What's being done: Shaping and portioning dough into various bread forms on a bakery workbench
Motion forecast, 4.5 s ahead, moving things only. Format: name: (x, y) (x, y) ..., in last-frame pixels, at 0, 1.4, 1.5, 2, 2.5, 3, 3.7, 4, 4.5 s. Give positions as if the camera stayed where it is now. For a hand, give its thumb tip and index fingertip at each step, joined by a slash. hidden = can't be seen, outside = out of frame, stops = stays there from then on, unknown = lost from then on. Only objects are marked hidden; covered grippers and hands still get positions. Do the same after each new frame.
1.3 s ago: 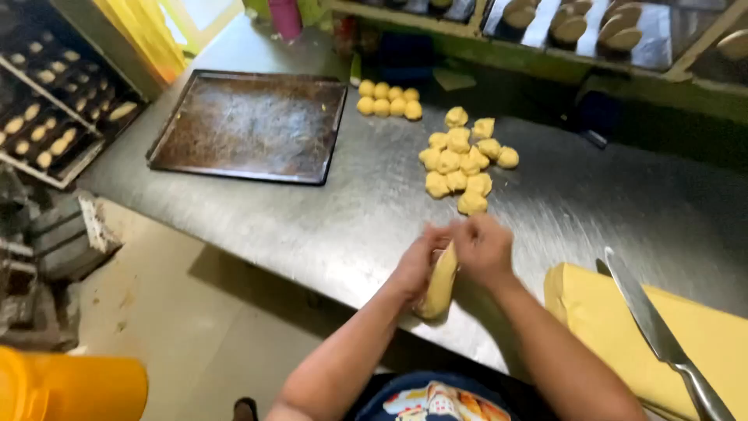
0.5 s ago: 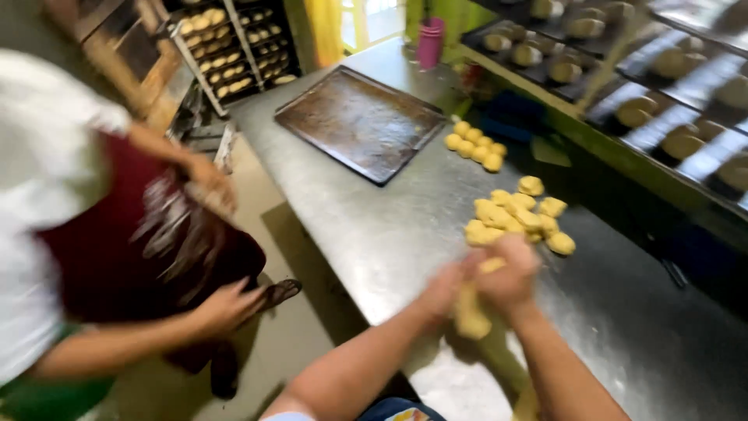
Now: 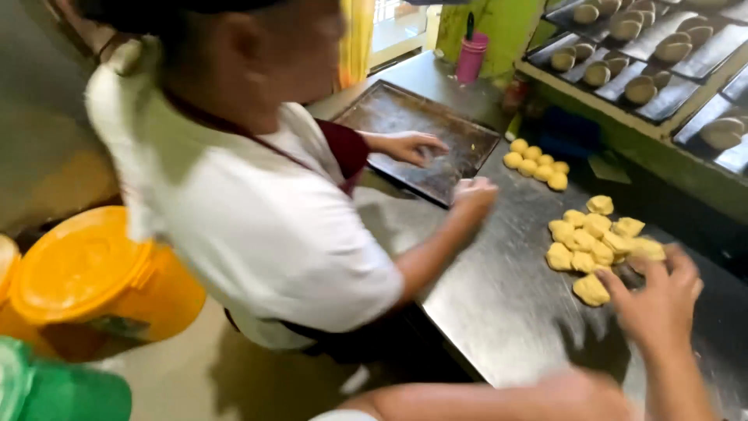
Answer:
short yellow dough log: hidden (546, 360) (521, 342) outside hidden hidden hidden hidden hidden
left hand: (616, 420)/outside (517, 319)/(535, 343) (502, 339)/(516, 376) outside outside/(633, 418) outside outside outside outside
right hand: (601, 273)/(630, 263) (540, 351)/(557, 343) (503, 330)/(521, 328) (625, 420)/(693, 397) outside outside outside outside outside

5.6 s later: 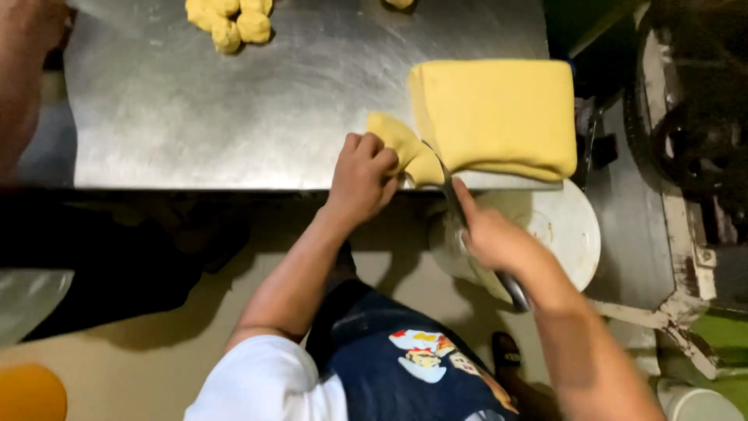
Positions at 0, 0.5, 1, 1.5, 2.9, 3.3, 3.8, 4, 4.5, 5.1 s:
steel chef's knife: (457, 208) (503, 244) (460, 97) (479, 175) (501, 168) (549, 264) (522, 83) (501, 36) (551, 269) (577, 137)
yellow dough strip: (404, 147) (373, 29) outside stops
yellow dough strip: hidden hidden (448, 146) (433, 168) hidden hidden hidden hidden hidden hidden
yellow dough strip: hidden hidden hidden hidden (460, 168) (397, 210) (357, 32) stops
yellow dough strip: hidden hidden hidden hidden hidden hidden hidden (489, 129) (518, 228) outside
left hand: (394, 179)/(388, 168) (372, 20)/(361, 1) (448, 120)/(441, 80) (426, 210)/(422, 193) (463, 171)/(451, 155) (448, 139)/(449, 111) (500, 118)/(495, 73) (489, 107)/(486, 76) (496, 235)/(501, 209) (480, 25)/outside
right hand: (466, 234)/(459, 182) (506, 262)/(506, 207) (467, 133)/(471, 88) (496, 240)/(479, 188) (517, 230)/(502, 179) (559, 294)/(535, 238) (532, 136)/(526, 87) (497, 96)/(504, 51) (558, 299)/(533, 244) (575, 186)/(582, 130)

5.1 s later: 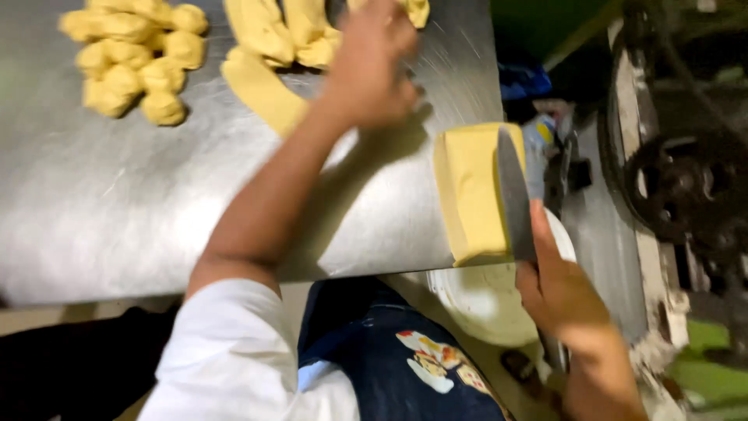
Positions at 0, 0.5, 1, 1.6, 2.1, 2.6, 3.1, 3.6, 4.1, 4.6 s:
steel chef's knife: (520, 222) (486, 227) outside (564, 248) (533, 125) (538, 392) (552, 298) (510, 281) (515, 309) hidden
yellow dough strip: (409, 12) hidden hidden hidden outside stops
yellow dough strip: hidden (462, 202) (425, 356) (348, 95) stops
long yellow dough strip: hidden hidden hidden hidden hidden (503, 187) (503, 187) (503, 187) (514, 183) (559, 359)
left hand: (412, 89)/(410, 58) (450, 178)/(453, 157) (443, 375)/(454, 347) (426, 195)/(413, 181) (478, 190)/(473, 160) (448, 198)/(428, 163) (459, 240)/(431, 187) (450, 281)/(437, 217) (444, 267)/(463, 211) (494, 317)/(454, 239)
right hand: (523, 269)/(530, 203) (477, 189)/(470, 130) (529, 414)/(510, 356) (551, 288)/(556, 222) (494, 172)/(491, 116) (536, 417)/(520, 356) (530, 283)/(506, 274) (483, 276)/(503, 281) (476, 93)/(495, 64) (491, 267)/(510, 260)

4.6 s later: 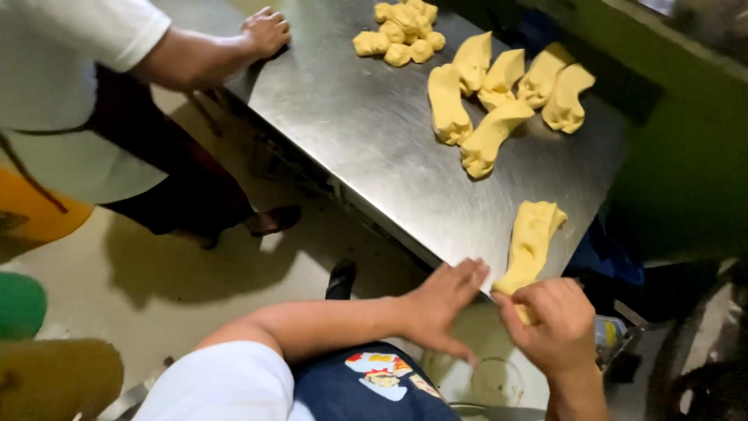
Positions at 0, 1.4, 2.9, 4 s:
long yellow dough strip: (526, 312) (326, 130) (301, 74) (307, 103)
left hand: (473, 350)/(489, 267) (353, 112)/(375, 131) (314, 74)/(325, 86) (308, 87)/(334, 94)
right hand: (506, 288)/(524, 298) (338, 113)/(350, 110) (303, 56)/(329, 65) (294, 65)/(309, 65)

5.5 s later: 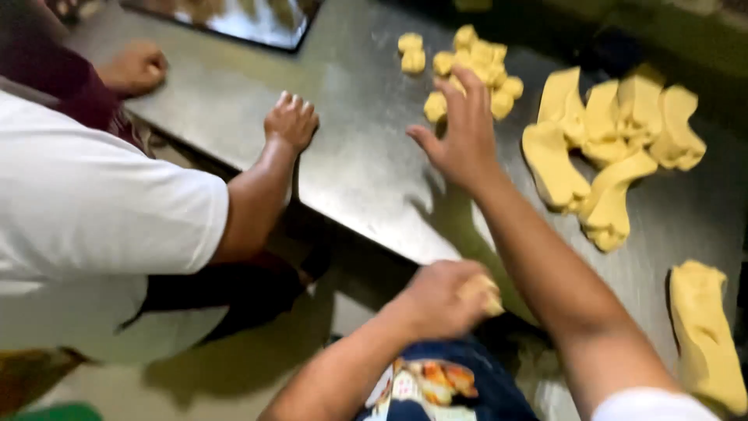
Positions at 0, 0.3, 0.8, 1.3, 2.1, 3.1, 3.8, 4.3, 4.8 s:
yellow dough strip: (553, 167) (553, 167) (553, 167) (553, 167) (553, 167) (549, 183) (466, 207) (462, 182) (480, 226)
long yellow dough strip: (485, 295) (416, 218) (514, 243) (412, 205) (403, 193) (420, 250) hidden hidden hidden
left hand: (482, 298)/(485, 287) (385, 190)/(409, 180) (513, 240)/(501, 240) (404, 194)/(417, 186) (398, 174)/(397, 164) (451, 276)/(426, 252) (466, 219)/(455, 211) (462, 180)/(440, 170) (493, 242)/(484, 214)
right hand: (412, 141)/(440, 102) (391, 180)/(412, 185) (421, 136)/(435, 97) (411, 205)/(408, 180) (411, 195)/(412, 162) (506, 171)/(517, 174) (469, 222)/(471, 196) (475, 163)/(492, 136) (488, 251)/(499, 234)

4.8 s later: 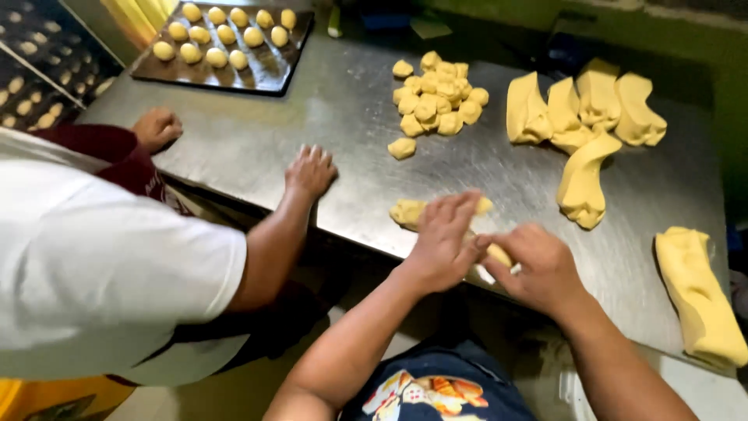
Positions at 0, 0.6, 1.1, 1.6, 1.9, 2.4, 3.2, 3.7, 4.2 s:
yellow dough strip: (473, 232) (439, 208) (428, 239) (487, 266) (434, 225) (482, 268) (443, 219) (409, 212) (408, 244)
left hand: (486, 244)/(474, 219) (417, 171)/(434, 181) (394, 182)/(388, 175) (475, 238)/(466, 249) (390, 177)/(408, 174) (458, 242)/(453, 253) (432, 204)/(434, 210) (386, 185)/(411, 190) (393, 208)/(412, 205)
right hand: (484, 254)/(492, 236) (419, 174)/(427, 167) (415, 193)/(420, 195) (403, 158)/(422, 130) (402, 191)/(414, 181) (392, 150)/(408, 115) (408, 149)/(419, 133) (376, 186)/(380, 173) (400, 182)/(402, 173)

